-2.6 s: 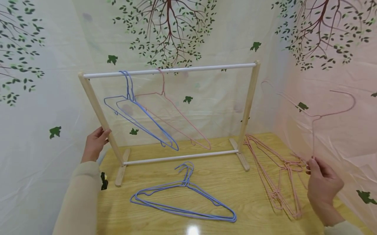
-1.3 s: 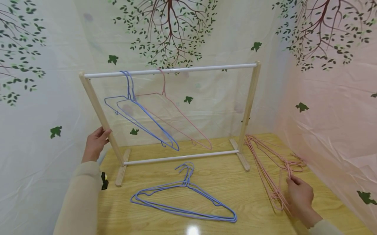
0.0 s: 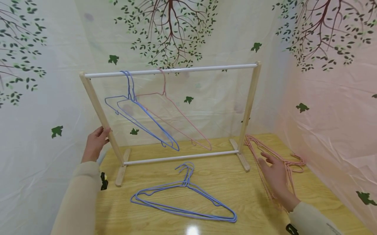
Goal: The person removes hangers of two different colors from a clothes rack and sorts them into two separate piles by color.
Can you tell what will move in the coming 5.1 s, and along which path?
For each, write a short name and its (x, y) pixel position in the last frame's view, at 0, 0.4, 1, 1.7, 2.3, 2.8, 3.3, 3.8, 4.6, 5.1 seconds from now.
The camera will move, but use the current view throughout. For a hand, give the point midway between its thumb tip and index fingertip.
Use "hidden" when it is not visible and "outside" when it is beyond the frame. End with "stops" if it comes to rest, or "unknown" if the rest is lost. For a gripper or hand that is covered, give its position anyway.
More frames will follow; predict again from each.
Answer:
pink wire hanger: (172, 116) (172, 116) (172, 116) (172, 115) (175, 111) (183, 112) (194, 116) (203, 122) (227, 130) (247, 131)
right hand: (261, 155) (241, 142) (198, 120) (190, 119) (193, 117) (205, 121) (218, 128) (230, 137) (255, 149) (273, 154)

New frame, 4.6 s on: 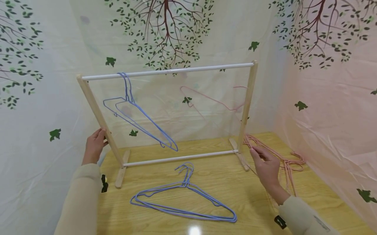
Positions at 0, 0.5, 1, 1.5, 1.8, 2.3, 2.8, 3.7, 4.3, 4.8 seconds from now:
pink wire hanger: (225, 130) (245, 130) (267, 130) (291, 129) (304, 129) (292, 137) (283, 165) (279, 175) (276, 173) (276, 173)
right hand: (252, 149) (271, 153) (289, 158) (308, 160) (320, 162) (308, 166) (290, 171) (295, 176) (267, 158) (227, 142)

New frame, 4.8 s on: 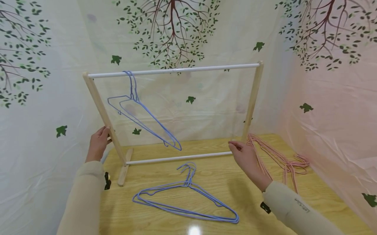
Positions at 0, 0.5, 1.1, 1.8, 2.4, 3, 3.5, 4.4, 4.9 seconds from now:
right hand: (230, 143) (196, 124) (163, 117) (153, 122) (150, 124) (157, 125) (160, 121) (152, 126) (151, 127)

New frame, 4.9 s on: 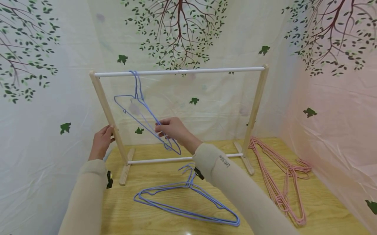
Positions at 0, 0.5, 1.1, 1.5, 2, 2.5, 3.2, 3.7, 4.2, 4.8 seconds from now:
blue wire hanger with small hooks: (144, 118) (146, 117) (145, 115) (144, 114) (149, 123) (161, 134) (180, 156) (185, 176) (186, 188) (188, 191)
right hand: (155, 127) (162, 120) (163, 119) (166, 121) (178, 130) (192, 143) (212, 165) (219, 184) (219, 195) (220, 193)

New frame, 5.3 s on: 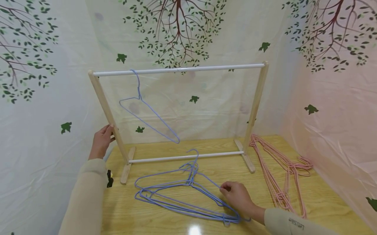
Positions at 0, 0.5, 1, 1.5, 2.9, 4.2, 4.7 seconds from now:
thin light blue wire hanger: (146, 116) (146, 116) (146, 116) (146, 116) (148, 108) (181, 141) (186, 163)
right hand: (220, 190) (219, 182) (203, 152) (169, 125) (169, 116) (208, 152) (214, 173)

